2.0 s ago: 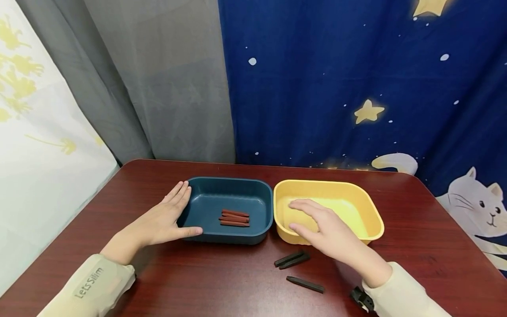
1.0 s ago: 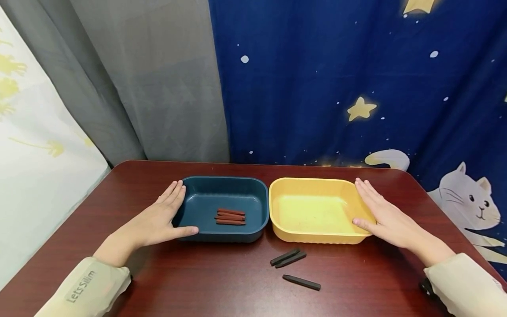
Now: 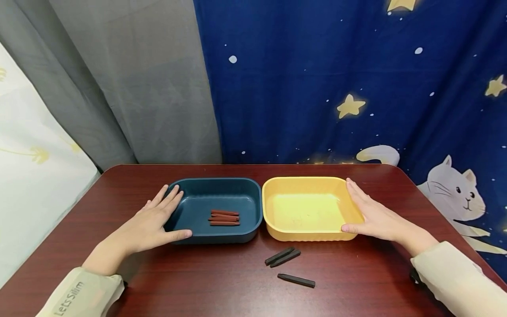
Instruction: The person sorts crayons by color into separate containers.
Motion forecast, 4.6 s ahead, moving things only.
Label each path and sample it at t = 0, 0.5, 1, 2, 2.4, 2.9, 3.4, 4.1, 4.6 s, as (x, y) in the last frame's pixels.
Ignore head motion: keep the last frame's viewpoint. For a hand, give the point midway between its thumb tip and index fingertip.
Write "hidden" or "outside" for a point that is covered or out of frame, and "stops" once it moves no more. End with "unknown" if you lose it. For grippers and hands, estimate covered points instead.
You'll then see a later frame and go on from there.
black crayon: (296, 280) (296, 280) (296, 280) (296, 280) (299, 279) (299, 281) (299, 280) (305, 259) (303, 234)
left hand: (182, 211) (206, 215) (245, 236) (292, 275) (293, 287) (291, 285) (288, 281) (296, 262) (298, 236)

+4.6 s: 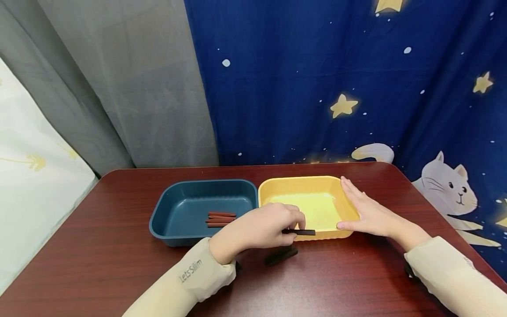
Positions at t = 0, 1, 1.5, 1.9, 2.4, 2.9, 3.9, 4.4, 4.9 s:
black crayon: (299, 232) (304, 213) (300, 217) (295, 226) stops
left hand: (293, 235) (299, 216) (293, 218) (291, 214) (288, 219) (280, 237) (267, 262) (268, 265) (270, 268)

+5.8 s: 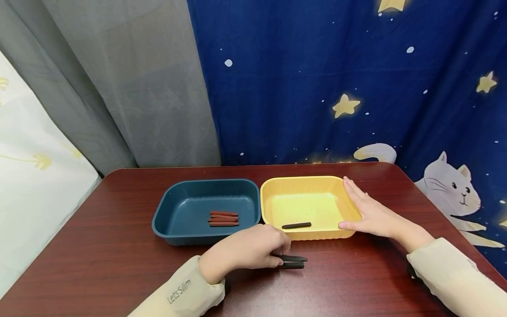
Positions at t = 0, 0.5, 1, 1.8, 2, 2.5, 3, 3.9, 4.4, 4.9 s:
black crayon: (291, 258) (290, 240) (297, 224) (297, 214) (296, 216) (295, 221) stops
left hand: (276, 261) (278, 244) (285, 229) (285, 217) (283, 219) (283, 221) (292, 230) (287, 269) (286, 273) (290, 272)

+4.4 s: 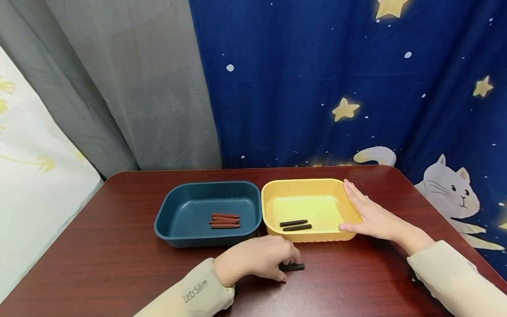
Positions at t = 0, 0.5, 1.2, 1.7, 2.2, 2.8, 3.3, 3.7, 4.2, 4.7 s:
black crayon: (289, 268) (291, 271) (295, 274) (297, 264) (296, 248) (299, 222) (300, 207) (298, 204) (297, 210) (293, 217)
left hand: (287, 276) (291, 274) (293, 277) (295, 268) (296, 250) (294, 224) (293, 210) (291, 207) (289, 211) (286, 210)

